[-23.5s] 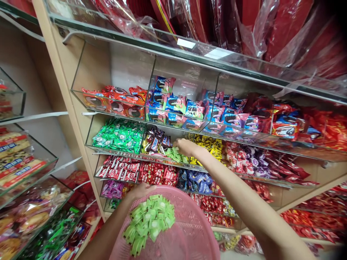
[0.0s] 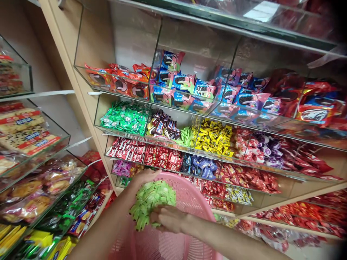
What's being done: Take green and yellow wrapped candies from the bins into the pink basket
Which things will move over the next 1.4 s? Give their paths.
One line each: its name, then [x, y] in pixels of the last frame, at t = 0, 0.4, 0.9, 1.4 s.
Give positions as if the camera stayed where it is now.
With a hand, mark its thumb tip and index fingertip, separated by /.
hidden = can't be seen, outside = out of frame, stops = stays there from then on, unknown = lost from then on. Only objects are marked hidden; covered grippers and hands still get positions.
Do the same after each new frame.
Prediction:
left hand: [161, 172]/[155, 179] [166, 172]/[158, 179] [169, 172]/[161, 178] [170, 173]/[161, 178]
right hand: [158, 231]/[153, 224] [159, 233]/[155, 223] [161, 234]/[158, 221] [162, 224]/[158, 220]

